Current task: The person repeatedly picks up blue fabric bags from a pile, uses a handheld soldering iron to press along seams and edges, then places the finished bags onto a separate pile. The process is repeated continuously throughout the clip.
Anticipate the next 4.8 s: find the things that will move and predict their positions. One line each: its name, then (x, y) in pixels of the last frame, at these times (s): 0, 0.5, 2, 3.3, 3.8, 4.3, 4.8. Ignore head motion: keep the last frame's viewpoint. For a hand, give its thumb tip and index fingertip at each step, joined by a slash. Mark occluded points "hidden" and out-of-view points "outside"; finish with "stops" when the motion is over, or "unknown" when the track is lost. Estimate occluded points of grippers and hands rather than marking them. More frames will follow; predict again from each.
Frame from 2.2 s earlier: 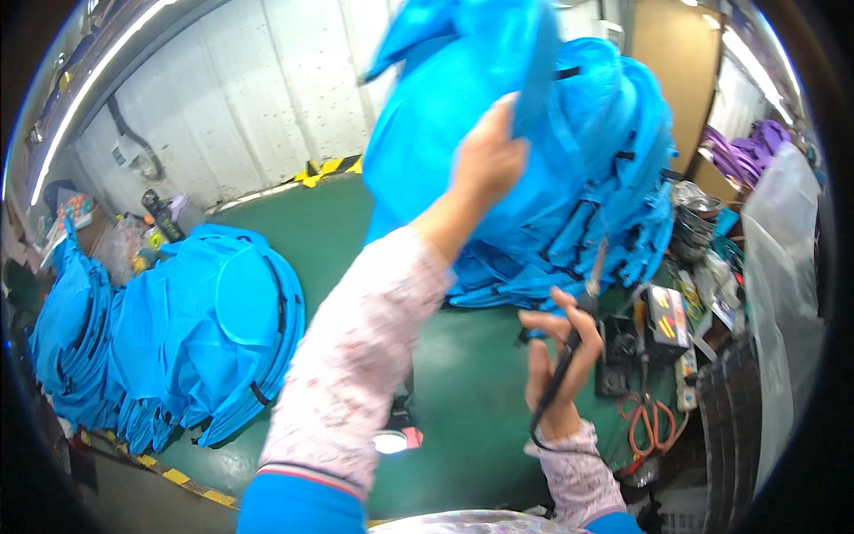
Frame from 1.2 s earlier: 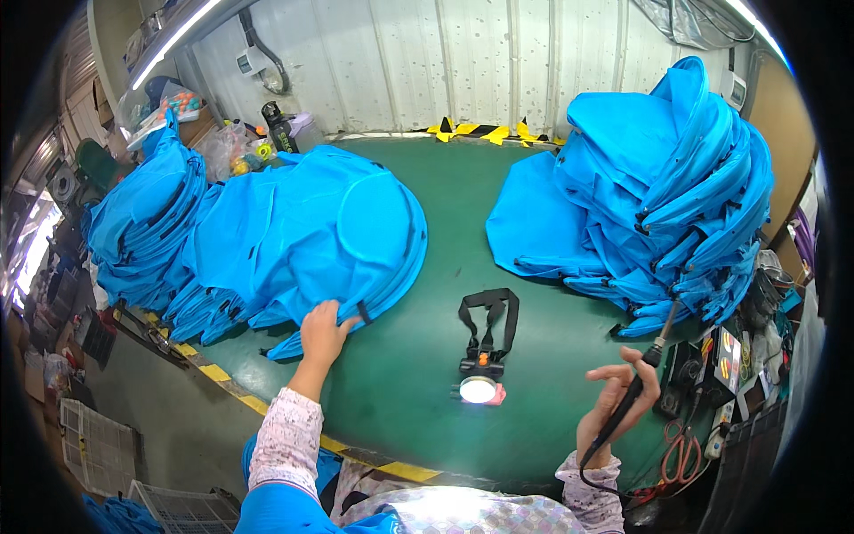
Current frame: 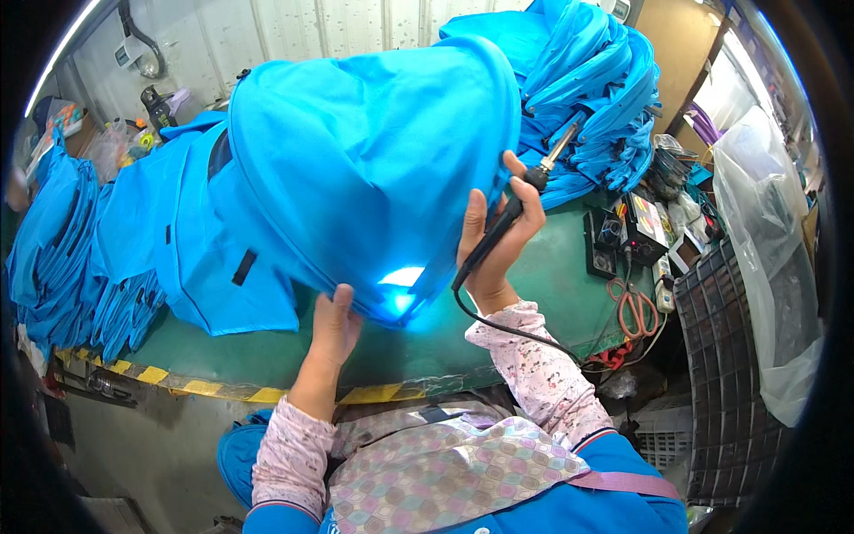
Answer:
black soldering iron: (520, 200) (521, 267) (456, 356) (511, 298) (531, 213) (511, 211) (483, 250)
blue fabric bag: (367, 174) (393, 178) (402, 179) (404, 181) (376, 191) (334, 191) (369, 189)
left hand: (354, 283)/(354, 278) (431, 290)/(425, 274) (410, 288)/(399, 272) (411, 299)/(393, 277) (287, 89)/(281, 78) (216, 86)/(220, 27) (384, 294)/(380, 269)
right hand: (473, 191)/(515, 181) (484, 271)/(503, 255) (424, 339)/(425, 317) (494, 294)/(474, 276) (484, 214)/(515, 191) (436, 224)/(488, 207) (427, 252)/(454, 234)

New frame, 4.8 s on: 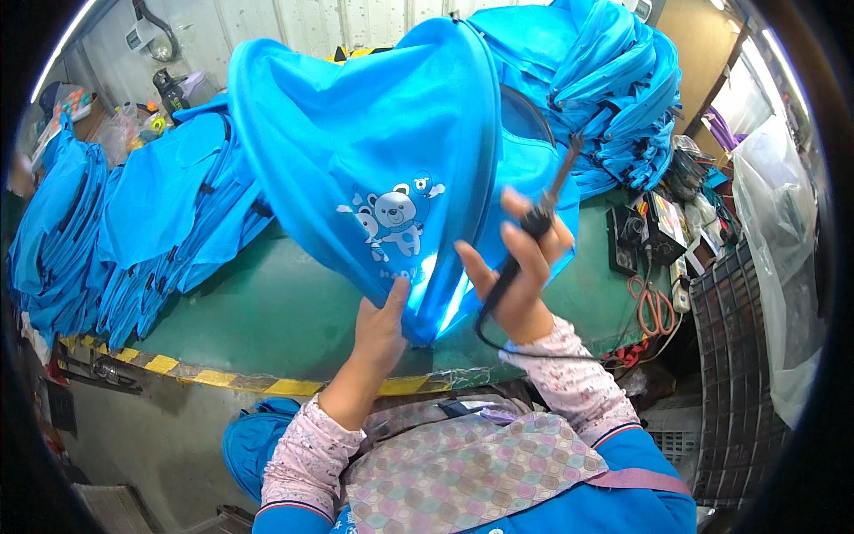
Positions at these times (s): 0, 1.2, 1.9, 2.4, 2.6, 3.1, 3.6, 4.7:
black soldering iron: (527, 240) (475, 368) (573, 241) (608, 105) (611, 188) (616, 216) (584, 233) (515, 249)
blue fabric bag: (400, 174) (456, 176) (427, 164) (488, 50) (525, 28) (508, 41) stops
blue fabric bag: (173, 194) (173, 194) (173, 194) (173, 194) (173, 194) (173, 194) (199, 147) (139, 142)
left hand: (416, 283)/(409, 257) (417, 292)/(407, 293) (393, 260)/(377, 245) (510, 63)/(514, 24) (577, 39)/(569, 33) (544, 74)/(535, 52) (227, 178)/(211, 169) (62, 156)/(92, 141)
right hand: (467, 240)/(501, 223) (448, 350)/(446, 336) (560, 229)/(583, 212) (564, 98)/(604, 80) (581, 190)/(608, 172) (602, 212)/(615, 195) (562, 243)/(573, 213) (460, 271)/(487, 241)

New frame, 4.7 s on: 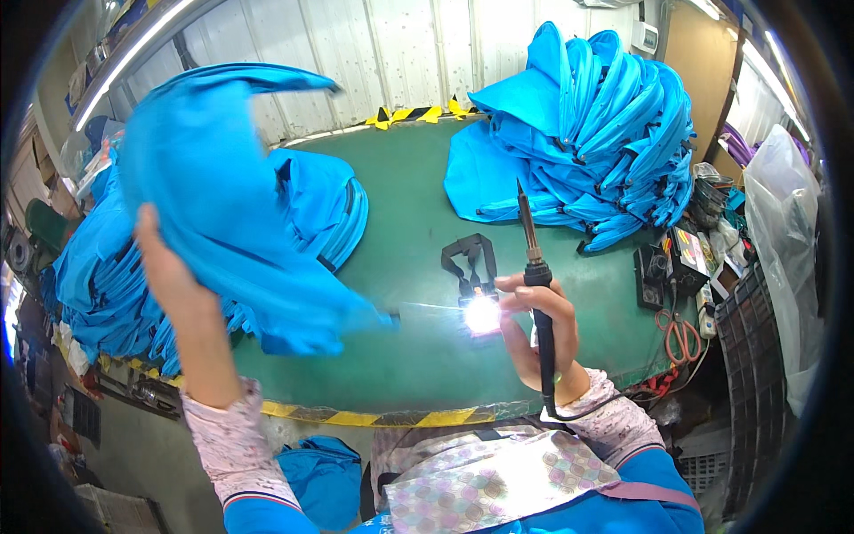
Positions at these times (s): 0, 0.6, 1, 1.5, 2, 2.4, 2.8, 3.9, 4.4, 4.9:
black soldering iron: (540, 296) (524, 275) (538, 275) (592, 276) (549, 399) (517, 355) (559, 328) (589, 250) (674, 295) (557, 251)
blue fabric bag: (227, 207) (399, 253) (409, 252) (422, 241) (427, 242) (433, 246) (450, 249) (444, 257) (430, 262) (421, 271)
left hand: (143, 205)/(168, 195) (318, 279)/(302, 284) (488, 355)/(482, 345) (488, 349)/(478, 329) (489, 344)/(477, 324) (479, 348)/(465, 331) (461, 351)/(450, 330) (440, 391)/(429, 375) (313, 138)/(331, 76) (437, 448)/(422, 413)
right hand: (499, 316)/(518, 292) (474, 282)/(515, 258) (486, 289)/(525, 260) (567, 279)/(587, 253) (520, 385)/(529, 369) (497, 366)/(489, 359) (538, 338)/(546, 312) (560, 252)/(584, 228) (618, 281)/(673, 265) (498, 261)/(538, 239)

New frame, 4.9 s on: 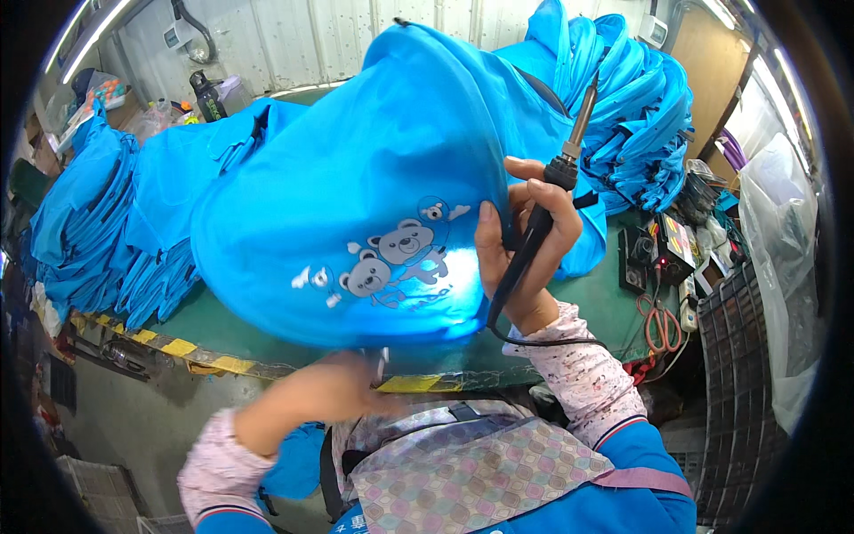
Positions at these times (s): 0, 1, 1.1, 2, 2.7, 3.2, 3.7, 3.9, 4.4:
black soldering iron: (550, 200) (512, 361) (516, 362) (477, 364) (577, 155) (626, 231) (629, 235) (614, 236) (564, 265)
blue fabric bag: (394, 194) (444, 181) (445, 181) (492, 196) (500, 128) (582, 33) (600, 40) stops
blue fabric bag: (187, 174) (187, 174) (187, 174) (187, 174) (187, 174) (187, 174) (187, 174) (251, 142) (232, 161)
left hand: (400, 415)/(386, 376) (443, 298)/(433, 277) (437, 301)/(423, 278) (440, 306)/(426, 304) (491, 234)/(463, 154) (621, 64)/(630, 43) (429, 124)/(432, 110) (251, 171)/(241, 153) (207, 165)/(201, 161)
right hand: (482, 206)/(529, 182) (485, 345)/(489, 330) (489, 348)/(494, 333) (450, 345)/(451, 327) (536, 157)/(586, 131) (604, 228)/(626, 218) (613, 237)/(626, 220) (597, 240)/(609, 219) (538, 275)/(553, 249)

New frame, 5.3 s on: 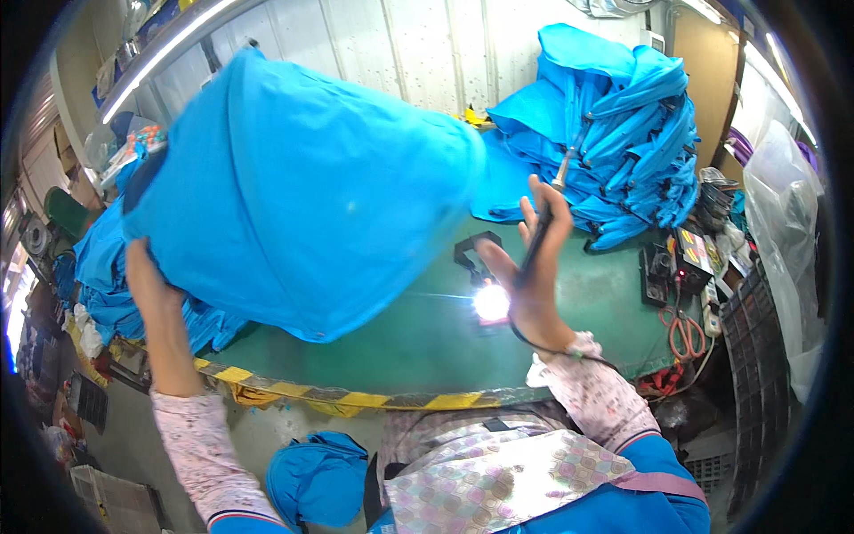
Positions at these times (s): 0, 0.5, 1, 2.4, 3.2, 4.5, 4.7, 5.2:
black soldering iron: (546, 216) (540, 233) (599, 228) (555, 386) (559, 373) (527, 386) (522, 388) (612, 278)
blue fabric bag: (300, 194) (357, 247) (415, 252) (467, 236) (469, 244) (473, 236) (475, 236) (469, 248)
left hand: (140, 236)/(149, 228) (264, 327)/(243, 312) (342, 331)/(320, 322) (511, 329)/(505, 320) (477, 341)/(476, 322) (482, 336)/(471, 320) (481, 334)/(471, 321) (461, 350)/(459, 335)
right hand: (475, 247)/(549, 188) (503, 225)/(555, 206) (551, 227)/(593, 203) (536, 370)/(542, 357) (535, 384)/(543, 352) (503, 372)/(506, 358) (498, 375)/(500, 360) (587, 274)/(605, 257)

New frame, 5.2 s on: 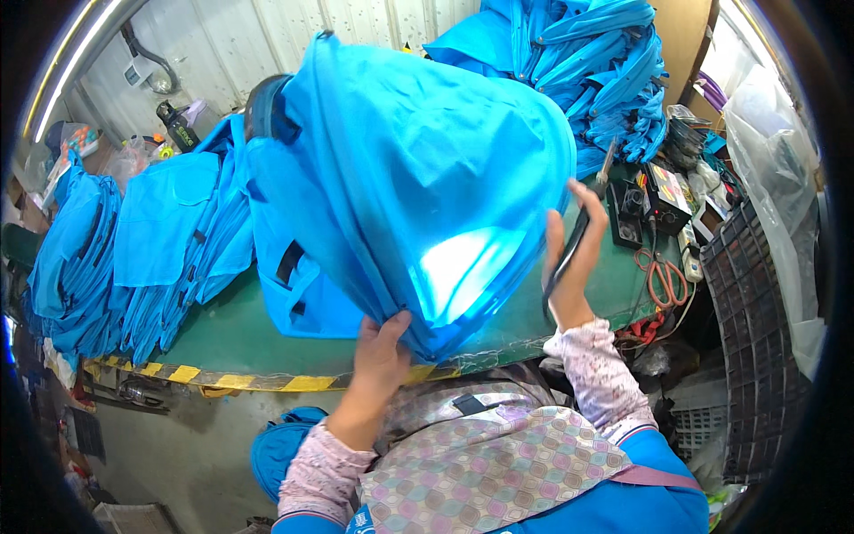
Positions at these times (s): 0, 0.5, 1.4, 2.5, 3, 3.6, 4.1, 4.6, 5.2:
black soldering iron: (583, 220) (621, 230) (533, 247) (488, 345) (487, 312) (552, 112) (614, 186) (620, 193) (538, 243)
blue fabric bag: (407, 194) (402, 190) (397, 176) (450, 165) (457, 159) (467, 78) outside stops
blue fabric bag: (173, 214) (173, 214) (173, 214) (173, 214) (173, 214) (173, 214) (173, 214) (173, 214) (185, 151)
left hand: (408, 315)/(405, 296) (247, 106)/(247, 61) (431, 280)/(421, 256) (425, 279)/(416, 279) (436, 280)/(422, 276) (481, 191)/(465, 131) (583, 13)/outside (405, 125)/(404, 102) (252, 184)/(244, 192)
right hand: (552, 216)/(573, 194) (569, 216)/(622, 189) (493, 255)/(514, 235) (456, 329)/(455, 313) (455, 299)/(455, 281) (522, 112)/(568, 85) (588, 187)/(611, 172) (599, 202)/(617, 178) (507, 258)/(522, 228)

